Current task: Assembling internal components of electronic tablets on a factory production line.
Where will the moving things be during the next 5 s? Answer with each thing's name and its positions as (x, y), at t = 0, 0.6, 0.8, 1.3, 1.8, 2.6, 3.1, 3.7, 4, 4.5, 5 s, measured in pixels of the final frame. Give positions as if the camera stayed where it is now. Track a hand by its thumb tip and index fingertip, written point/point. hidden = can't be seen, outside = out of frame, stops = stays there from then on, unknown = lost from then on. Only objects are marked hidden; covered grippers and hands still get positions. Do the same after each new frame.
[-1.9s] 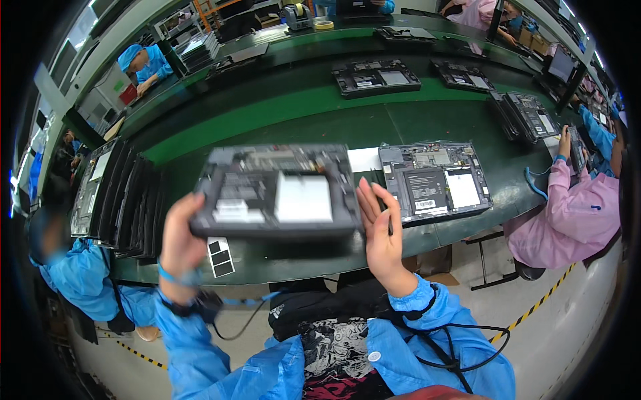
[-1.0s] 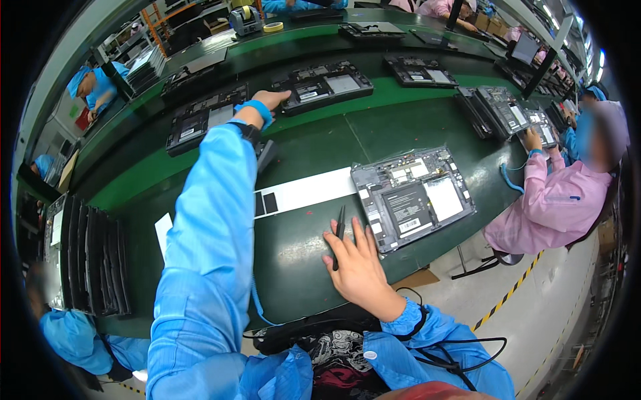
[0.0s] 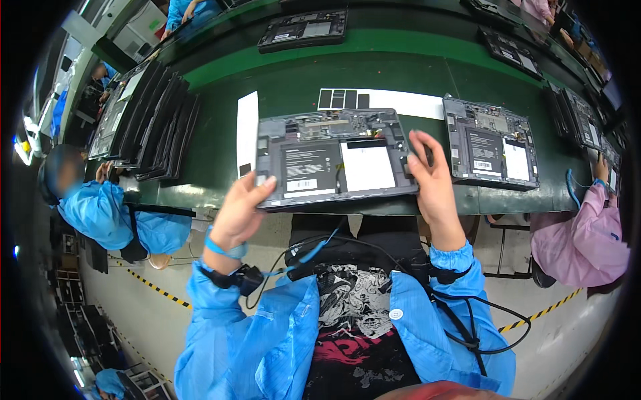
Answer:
black tweezers: (425, 150) (413, 77) (401, 87) (409, 84) (401, 87) (398, 114) (396, 117) (392, 118) (394, 118) (393, 118) (409, 109)
left hand: (271, 176)/(280, 167) (372, 122)/(370, 105) (377, 125)/(374, 105) (379, 127)/(374, 102) (379, 123)/(372, 104) (351, 118)/(345, 126) (353, 124)/(343, 134) (351, 122)/(339, 125) stops
right hand: (417, 152)/(419, 133) (401, 64)/(397, 79) (392, 80)/(393, 92) (392, 83)/(394, 86) (391, 85)/(390, 86) (387, 107)/(384, 111) (384, 111)/(382, 115) (380, 114)/(379, 115) (381, 114)/(380, 115) (382, 115)/(381, 116) (402, 102)/(398, 99)

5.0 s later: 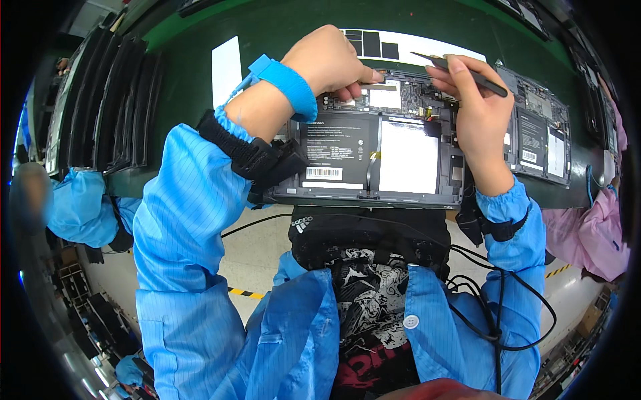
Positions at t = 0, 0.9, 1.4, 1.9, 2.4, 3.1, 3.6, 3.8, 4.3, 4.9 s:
black tweezers: (463, 74) (355, 121) (270, 119) (271, 122) (406, 74) (411, 84) (407, 82) (406, 83) (414, 84) (261, 118)
left hand: (381, 76)/(354, 85) (268, 167)/(242, 137) (283, 166)/(248, 137) (283, 165)/(249, 136) (269, 165)/(242, 138) (353, 191)/(365, 148) (369, 180)/(370, 126) (372, 178)/(373, 122) (319, 170)/(302, 133) (273, 159)/(242, 136)
right hand: (456, 63)/(447, 57) (343, 120)/(343, 107) (254, 125)/(267, 121) (257, 126)/(265, 123) (368, 67)/(365, 61) (398, 75)/(390, 76) (396, 75)/(388, 74) (393, 78)/(384, 74) (375, 77)/(372, 73) (247, 122)/(260, 116)

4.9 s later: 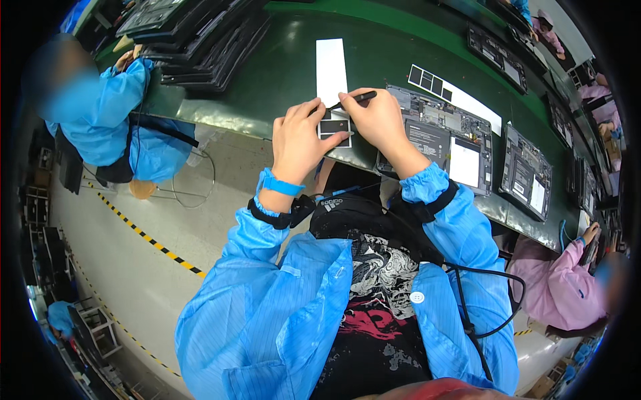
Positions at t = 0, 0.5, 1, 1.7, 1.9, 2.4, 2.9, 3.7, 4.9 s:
open tablet chassis with battery: (438, 139) (438, 139) (438, 139) (438, 139) (438, 139) (438, 139) (438, 139) (438, 139) outside
black tweezers: (353, 99) (356, 101) (367, 99) (494, 164) (494, 129) (483, 138) (483, 137) (488, 135) (475, 154)
small black sticker: (327, 114) (329, 113) (332, 103) (445, 108) (468, 111) (456, 126) (454, 125) hidden hidden
left hand: (342, 135)/(324, 107) (345, 135)/(328, 108) (342, 129)/(325, 104) (414, 144)/(419, 117) (444, 158)/(458, 128) (441, 178)/(461, 152) (441, 180)/(461, 155) (452, 182)/(463, 145) outside
right hand: (345, 96)/(349, 98) (345, 99)/(350, 98) (359, 98)/(358, 94) (486, 148)/(479, 143) (491, 124)/(484, 121) (483, 131)/(475, 129) (481, 131)/(475, 130) (485, 127)/(480, 122) (466, 155)/(468, 142)

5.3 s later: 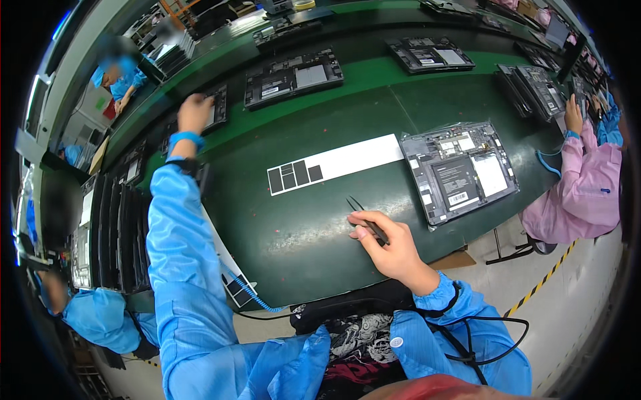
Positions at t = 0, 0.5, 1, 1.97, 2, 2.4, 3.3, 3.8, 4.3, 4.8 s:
open tablet chassis with battery: (293, 78) (280, 74) (314, 258) (312, 250) stops
black tweezers: (368, 220) (376, 220) (390, 217) (330, 126) (331, 127) (331, 131) (332, 128) (352, 168) (349, 171) (344, 177)
left hand: (211, 97)/(201, 96) (242, 63)/(243, 65) (251, 285)/(256, 270) (322, 184)/(303, 159) (322, 184)/(303, 160) unknown
right hand: (362, 231)/(355, 215) (365, 224)/(360, 208) (377, 229)/(376, 197) (318, 125)/(321, 137) (318, 126)/(322, 137) (323, 134)/(322, 134) (317, 132)/(315, 130) (343, 164)/(340, 164) (338, 171)/(335, 168) (333, 179)/(330, 176)

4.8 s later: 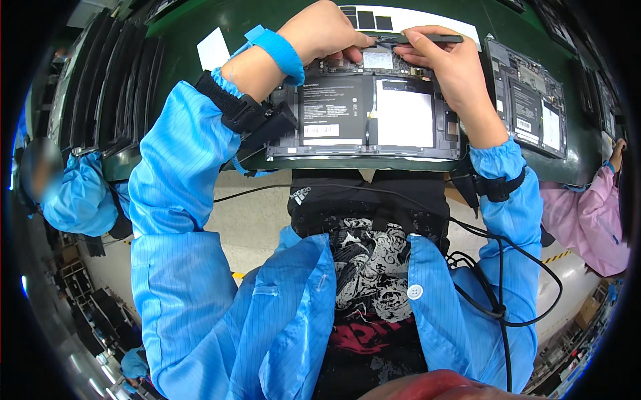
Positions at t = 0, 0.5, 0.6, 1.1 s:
black tweezers: (423, 39) (421, 40) (423, 41) (479, 77)
left hand: (372, 43)/(356, 50) (374, 46)/(352, 53) (371, 44)/(346, 50) (238, 119)/(222, 93)
right hand: (411, 35)/(405, 33) (409, 37)/(403, 35) (409, 37)/(403, 35) (479, 63)/(455, 58)

